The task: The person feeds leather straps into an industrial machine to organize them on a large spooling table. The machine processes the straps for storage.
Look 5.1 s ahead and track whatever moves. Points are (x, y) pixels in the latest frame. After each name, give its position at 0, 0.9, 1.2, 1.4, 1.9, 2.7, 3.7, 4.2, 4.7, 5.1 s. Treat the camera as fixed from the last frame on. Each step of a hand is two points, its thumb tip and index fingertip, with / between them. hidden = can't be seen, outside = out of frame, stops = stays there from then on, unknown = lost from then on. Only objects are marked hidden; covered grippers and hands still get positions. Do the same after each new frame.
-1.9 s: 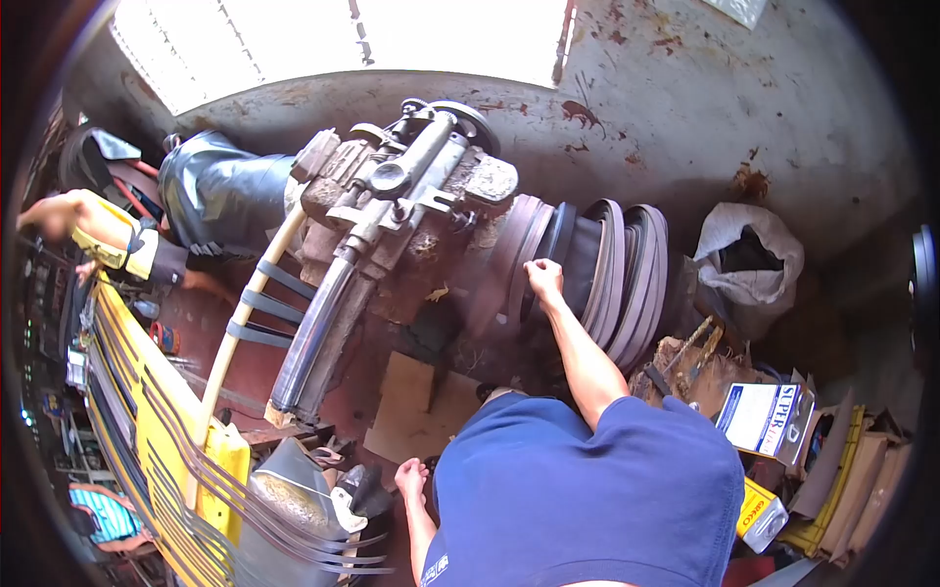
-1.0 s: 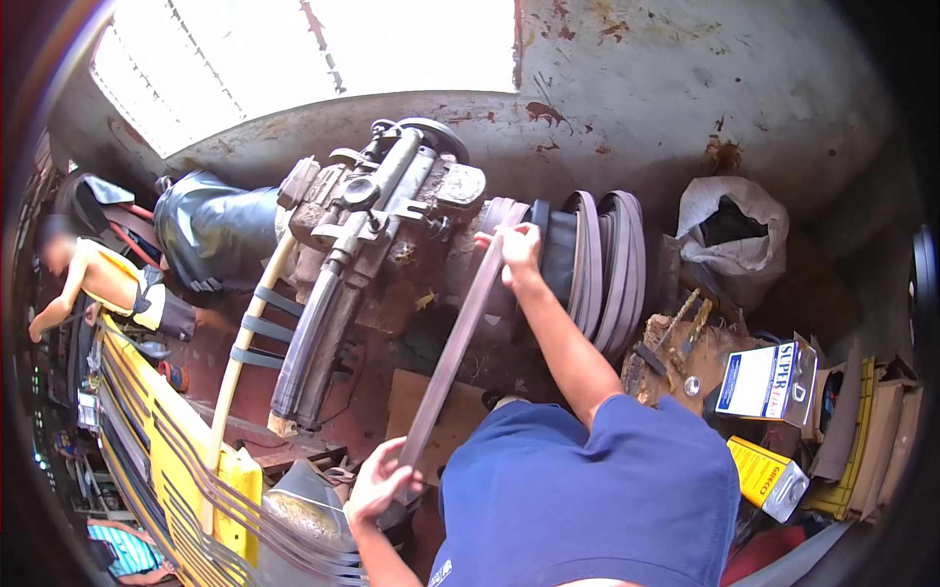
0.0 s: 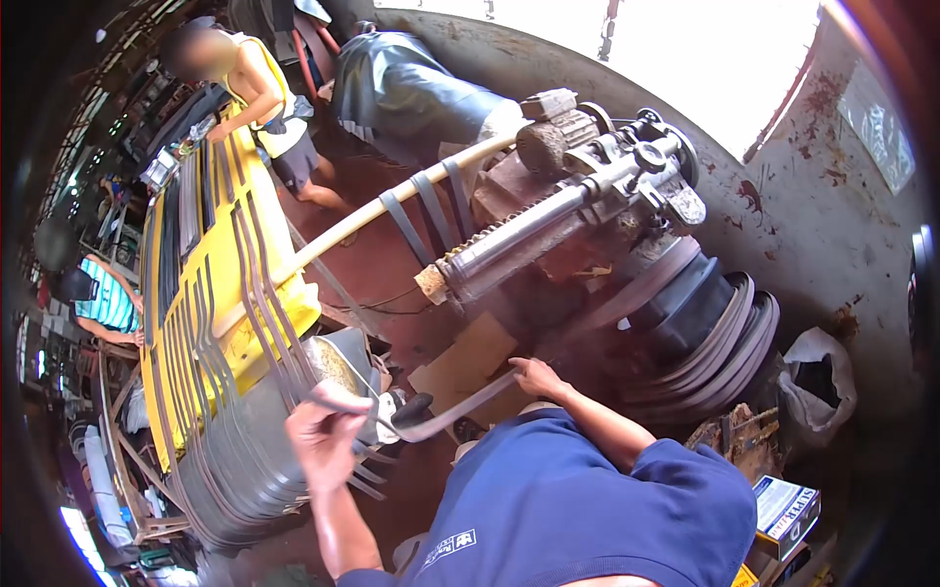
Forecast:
brown leather strap: (514, 377) (542, 377) (534, 364) (522, 341) (500, 295) (531, 330) (519, 335) (509, 320) (495, 293) (490, 293)
left hand: (361, 409)/(358, 409) (520, 308)/(530, 341) (510, 301)/(525, 317) (506, 348)/(507, 332) (406, 228)/(406, 218) (438, 289)/(473, 292) (447, 334)/(493, 342) (454, 343)/(499, 351) (455, 355)/(500, 362) (456, 360)/(501, 366)
right hand: (518, 371)/(512, 361) (548, 394)/(542, 402) (536, 373)/(531, 385) (520, 349)/(516, 364) (492, 296)/(485, 318) (512, 371)/(515, 368) (535, 389)/(534, 393) (527, 366)/(522, 368) (509, 327)/(503, 331) (519, 353)/(515, 359)

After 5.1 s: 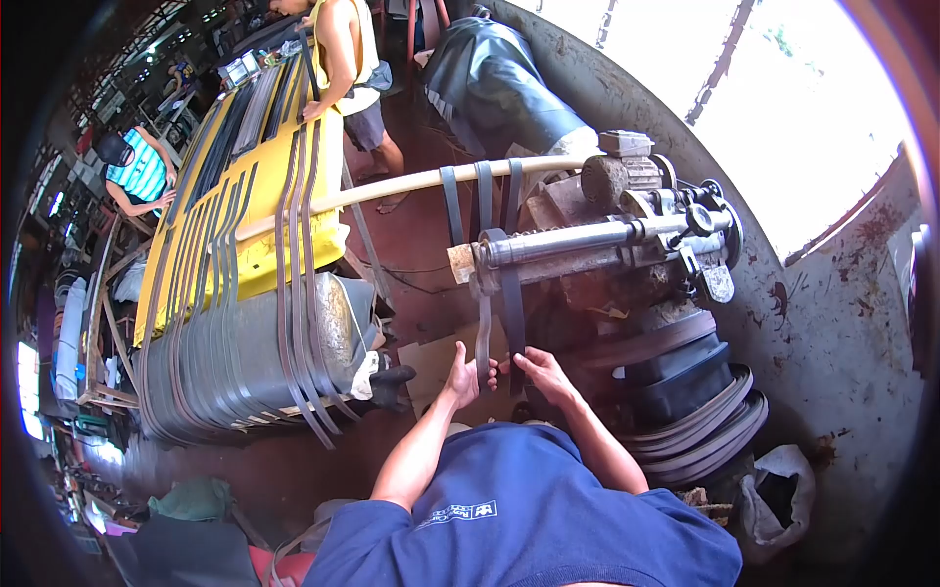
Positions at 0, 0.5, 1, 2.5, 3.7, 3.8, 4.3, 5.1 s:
brown leather strap: (510, 293) (513, 278) (511, 275) (438, 384) (288, 434) (283, 426) (246, 316) (198, 236)
left hand: (455, 342)/(494, 365) (458, 344)/(496, 368) (455, 348)/(493, 370) (379, 432)/(448, 430) (212, 555)/(271, 534) (198, 576)/(255, 543) (174, 575)/(185, 523) (178, 396)/(175, 397)
right hand: (516, 357)/(510, 362) (526, 384)/(520, 388) (520, 343)/(516, 346) (487, 357)/(488, 389) (342, 265)/(349, 269) (319, 247)/(325, 251) (105, 123)/(116, 118) (166, 63)/(170, 63)

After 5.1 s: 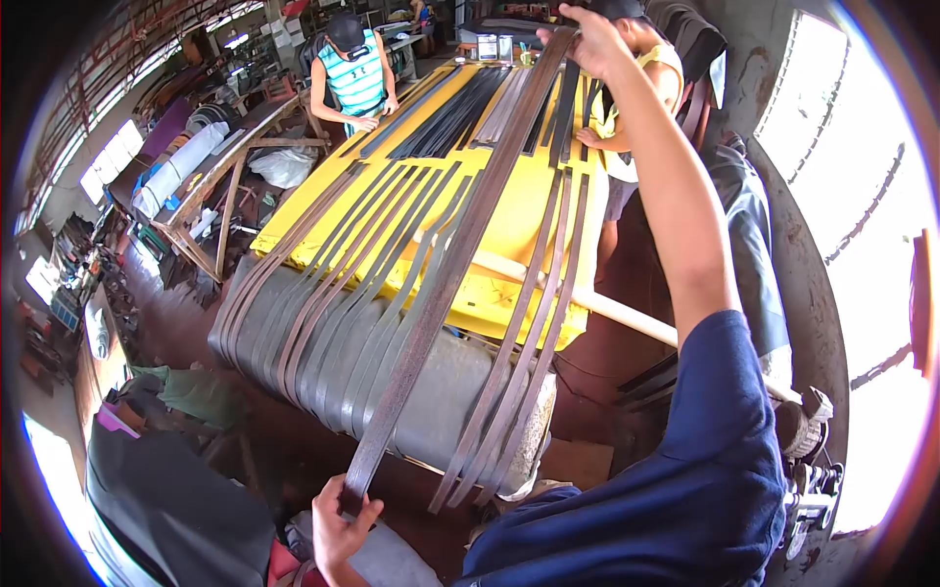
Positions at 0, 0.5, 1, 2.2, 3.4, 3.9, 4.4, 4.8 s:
brown leather strap: (458, 257) (461, 341) (454, 401) (535, 378) stops
brown leather strap: hidden hidden hidden (741, 566) outside outside outside outside
left hand: (379, 501)/(363, 488) (395, 511)/(388, 508) (412, 524)/(405, 512) (533, 535)/(532, 537) (723, 573)/(728, 563) outside outside unknown
right hand: (562, 8)/(557, 11) (514, 269)/(537, 250) (541, 428)/(552, 411) (723, 580)/(715, 586) unknown

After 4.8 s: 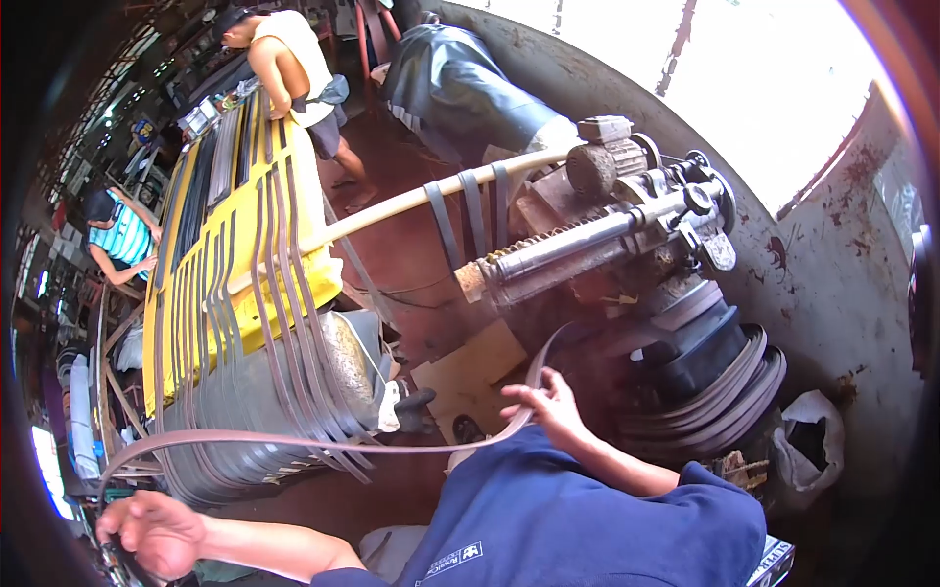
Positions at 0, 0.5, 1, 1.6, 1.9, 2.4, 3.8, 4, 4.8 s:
brown leather strap: (492, 439) (504, 395) (549, 388) (550, 363) (535, 331) (522, 298) (531, 342) (532, 342) (524, 309)
left hand: (124, 546)/(109, 539) (281, 515)/(293, 456) (541, 353)/(545, 358) (538, 328)/(537, 345) (491, 340)/(498, 340) (476, 226)/(487, 220) (478, 329)/(509, 341) (480, 336)/(511, 348) (480, 348)/(512, 358)
right hand: (524, 390)/(538, 371) (511, 389)/(509, 396) (550, 408)/(532, 406) (552, 377)/(546, 388) (536, 344)/(531, 357) (519, 322)/(516, 327) (532, 393)/(529, 391) (539, 384)/(538, 388) (534, 332)/(529, 340)

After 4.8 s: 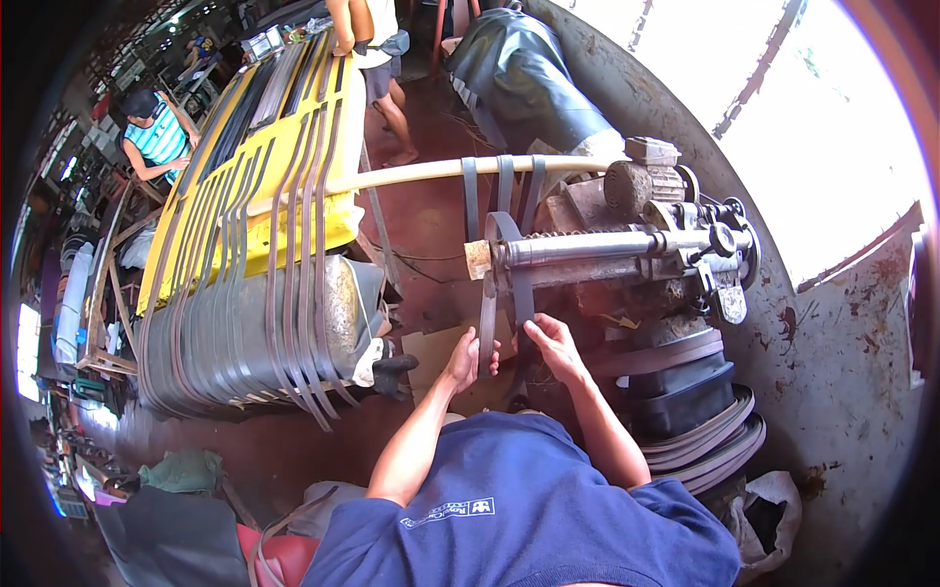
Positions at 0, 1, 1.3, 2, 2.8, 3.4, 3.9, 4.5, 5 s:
brown leather strap: (523, 301) (518, 299) (519, 291) (500, 261) (476, 355) (448, 371) (458, 398) (356, 406) (278, 376)
left hand: (471, 327)/(499, 346) (469, 340)/(497, 360) (471, 340)/(498, 360) (466, 343)/(494, 363) (459, 346)/(489, 364) (415, 381)/(461, 397) (399, 461)/(461, 451) (209, 563)/(265, 516) outside/(169, 542)
right hand: (526, 324)/(519, 331) (524, 378)/(524, 380) (527, 355)/(526, 360) (528, 326)/(521, 325) (537, 304)/(533, 295) (503, 365)/(494, 387) (496, 306)/(486, 332) (425, 253)/(418, 262) (265, 154)/(269, 156)

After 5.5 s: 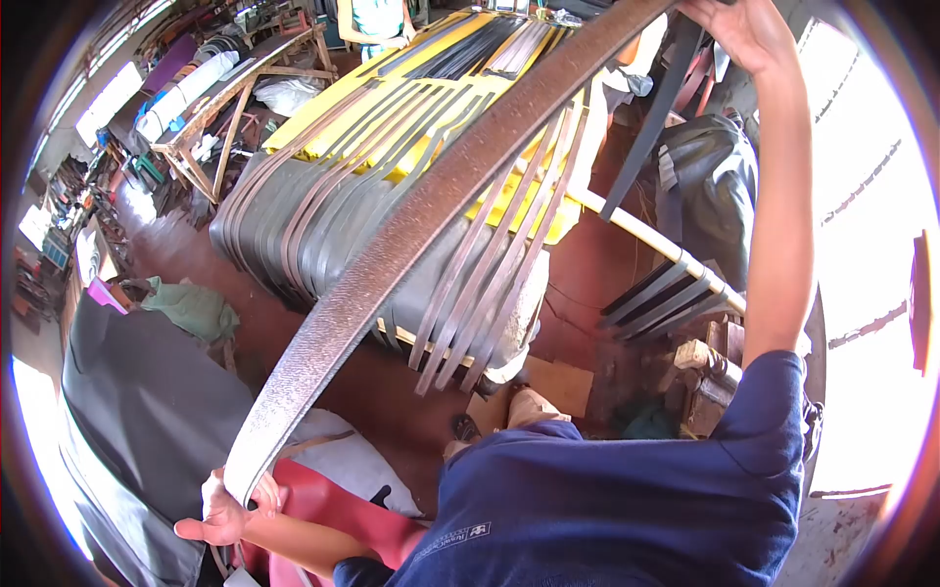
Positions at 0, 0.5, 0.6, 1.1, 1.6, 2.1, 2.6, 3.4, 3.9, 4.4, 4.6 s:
brown leather strap: (433, 205) (438, 144) (443, 146) (462, 215) (454, 213) (444, 250) (468, 219) stops
left hand: (178, 533)/(224, 460) (322, 330)/(322, 315) (365, 307)/(349, 294) (370, 360)/(364, 355) (366, 389)/(359, 382) (385, 390)/(369, 382) (394, 392)/(391, 391) (485, 447)/(481, 446) (544, 439)/(537, 441) (572, 450)/(567, 451) (616, 448)/(610, 447)
right hand: outside outside outside (494, 125)/(508, 126) (490, 145)/(511, 142) (493, 196)/(496, 193) (560, 372)/(555, 373) (662, 468)/(653, 471) (725, 485)/(722, 501) (729, 487)/(725, 500) (747, 493)/(746, 496)

